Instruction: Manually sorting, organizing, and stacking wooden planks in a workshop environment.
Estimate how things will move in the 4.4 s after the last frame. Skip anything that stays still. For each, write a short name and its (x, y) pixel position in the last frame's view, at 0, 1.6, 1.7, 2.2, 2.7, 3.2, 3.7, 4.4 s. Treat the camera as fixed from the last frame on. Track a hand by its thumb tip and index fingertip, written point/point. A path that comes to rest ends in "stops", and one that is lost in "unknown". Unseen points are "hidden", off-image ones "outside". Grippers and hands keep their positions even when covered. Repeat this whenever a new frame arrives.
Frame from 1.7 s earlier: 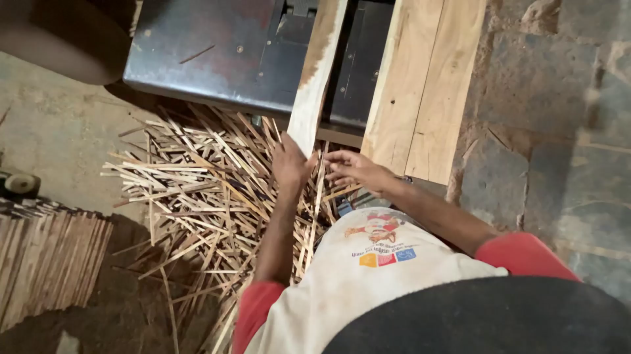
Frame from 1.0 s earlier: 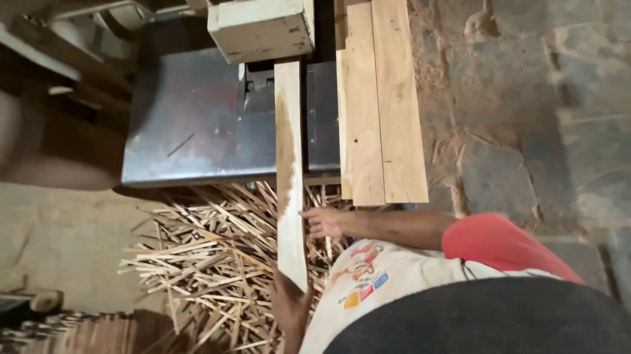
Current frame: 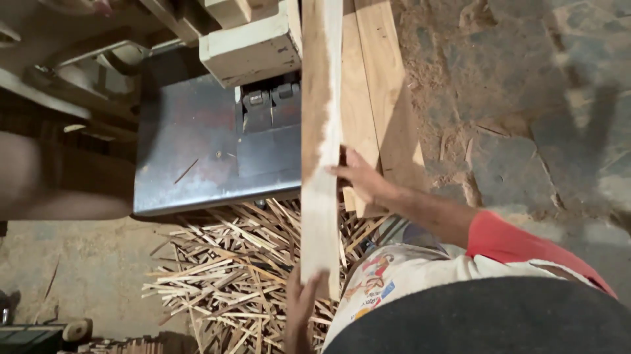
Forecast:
narrow pale plank with reddish marks: hidden (261, 123) (261, 123) (275, 148) (282, 175) (281, 186) (292, 214) (312, 202)
left hand: (317, 272)/(310, 259) (296, 200)/(298, 200) (288, 192)/(282, 189) (300, 179)/(268, 177) (306, 222)/(274, 216) (313, 264)/(288, 261) (330, 328)/(295, 320) outside/(312, 353)
right hand: (325, 168)/(328, 145) outside outside (385, 198)/(374, 183) (342, 250)/(332, 239) (316, 264)/(316, 248) (308, 255)/(319, 245) (319, 274)/(319, 260)

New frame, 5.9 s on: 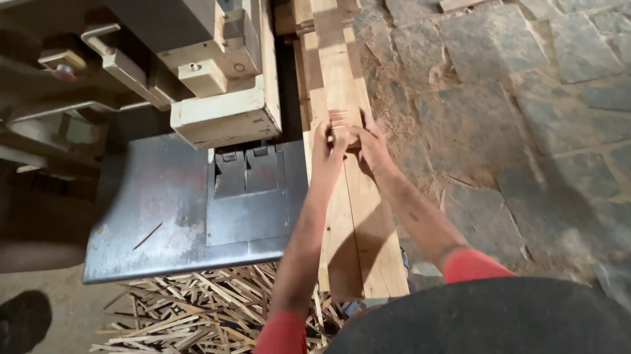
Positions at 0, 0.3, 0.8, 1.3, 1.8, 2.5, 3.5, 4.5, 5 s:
narrow pale plank with reddish marks: (335, 64) (327, 84) (316, 61) hidden hidden hidden hidden hidden hidden
wide knotty yellowish plank: hidden hidden hidden (225, 168) (225, 168) (241, 208) (247, 270) outside outside
left hand: (343, 135)/(335, 121) (321, 188)/(303, 170) (312, 230)/(309, 221) (312, 241)/(309, 235) (250, 240)/(243, 235) (263, 272)/(222, 264) outside outside unknown
right hand: (352, 128)/(346, 107) (343, 155)/(344, 130) (328, 101)/(339, 86) (308, 2)/(305, 4) unknown

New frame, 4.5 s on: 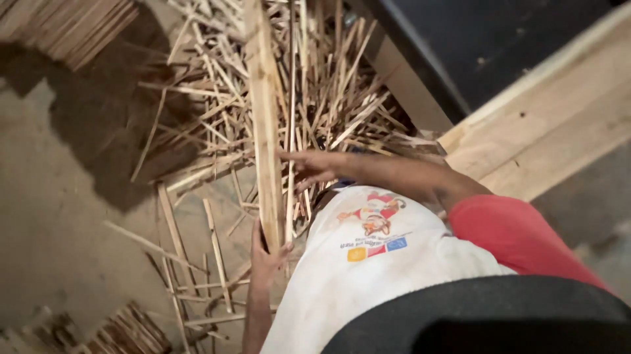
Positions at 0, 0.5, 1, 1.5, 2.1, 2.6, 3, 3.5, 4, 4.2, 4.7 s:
wide knotty yellowish plank: (263, 118) (292, 107) (337, 45) (494, 80) (617, 104) (619, 111) (621, 114) (613, 111) (619, 115) outside (608, 117)
right hand: (282, 150)/(281, 157) (280, 174)/(283, 170) (302, 173)/(303, 168) (447, 134)/(464, 102) (575, 113)/(610, 98) (580, 116)/(623, 108) (571, 123)/(618, 118) (567, 122)/(615, 114) (568, 127)/(622, 112) (575, 134)/(625, 112) (573, 153)/(587, 134)

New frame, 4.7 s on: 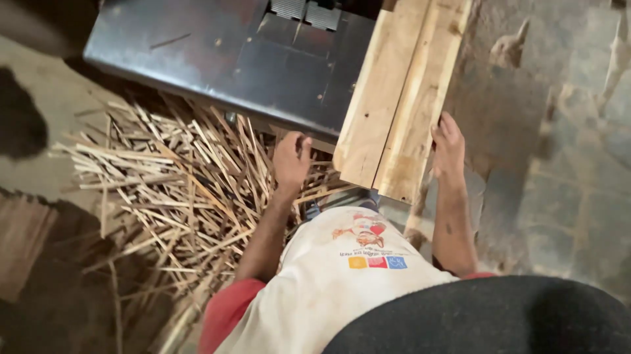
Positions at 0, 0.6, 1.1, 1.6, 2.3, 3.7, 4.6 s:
two-tone white and brown plank: hidden hidden hidden (283, 17) (280, 47) (254, 128) (278, 157)
wide knotty yellowish plank: (426, 98) (421, 84) (415, 81) (421, 80) (420, 93) stops
left hand: (309, 140)/(305, 140) (290, 155)/(286, 154) (294, 158)/(289, 159) (293, 154)/(288, 158) (289, 69)/(275, 64) (266, 181)/(238, 171) (249, 301)/(220, 280)
right hand: (433, 128)/(432, 111) (420, 135)/(423, 117) (420, 133)/(419, 118) (426, 133)/(429, 117) (462, 134)/(481, 119) (358, 159)/(362, 126) (276, 177)/(278, 175)

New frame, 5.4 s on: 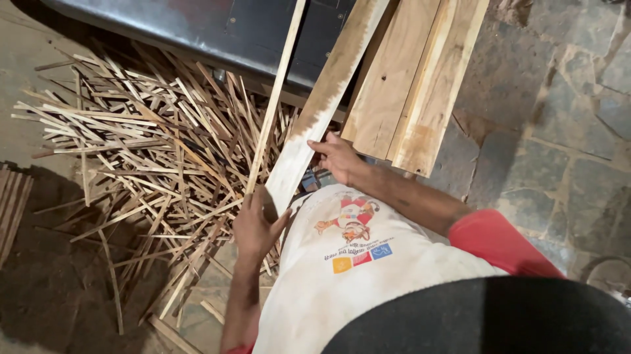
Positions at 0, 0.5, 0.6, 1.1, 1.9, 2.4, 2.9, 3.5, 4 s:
two-tone white and brown plank: (325, 98) (331, 76) (329, 74) (341, 74) (349, 67) (346, 70) (350, 75) (356, 61) (342, 64)
wide knotty yellowish plank: (444, 84) (444, 84) (444, 84) (444, 84) (420, 98) (416, 102) (423, 94) (423, 89) (419, 84)
long thin wood strip: (275, 98) (246, 131) stops
left hand: (291, 216)/(258, 187) (317, 175)/(291, 150) (321, 169)/(293, 143) (323, 168)/(304, 136) (331, 126)/(318, 104) (331, 116)/(317, 92) (335, 116)/(325, 92) (340, 113)/(333, 88) (320, 118)/(321, 116)
right hand: (308, 140)/(312, 136) (328, 187)/(323, 166) (331, 190)/(326, 166) (326, 194)/(319, 163) (412, 99)/(447, 73) (408, 102)/(443, 74) (418, 104)/(446, 78) (414, 104)/(431, 78) (410, 102)/(428, 76)

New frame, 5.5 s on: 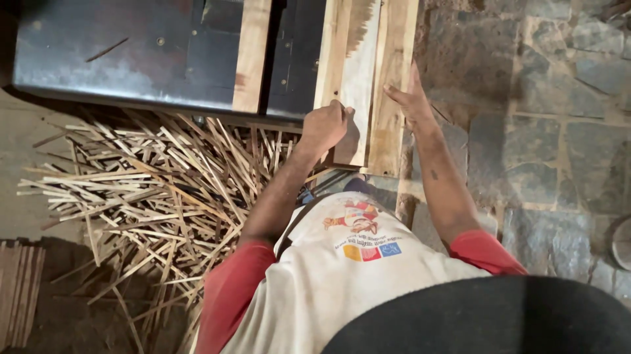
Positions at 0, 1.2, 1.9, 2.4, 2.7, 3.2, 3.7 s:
narrow pale plank with reddish marks: (252, 54) (247, 100) (246, 125) (333, 64) outside outside hidden
wide knotty yellowish plank: (393, 84) (396, 69) (409, 67) stops
left hand: (351, 109)/(337, 111) (258, 179)/(228, 170) (251, 283)/(227, 265) (270, 212)/(261, 186) (316, 119)/(315, 102) outside unknown
right hand: (384, 87)/(407, 55) (389, 84)/(408, 55) (292, 183)/(288, 160) (329, 69)/(335, 44) outside (445, 98)/(464, 73) (426, 151)/(432, 138)

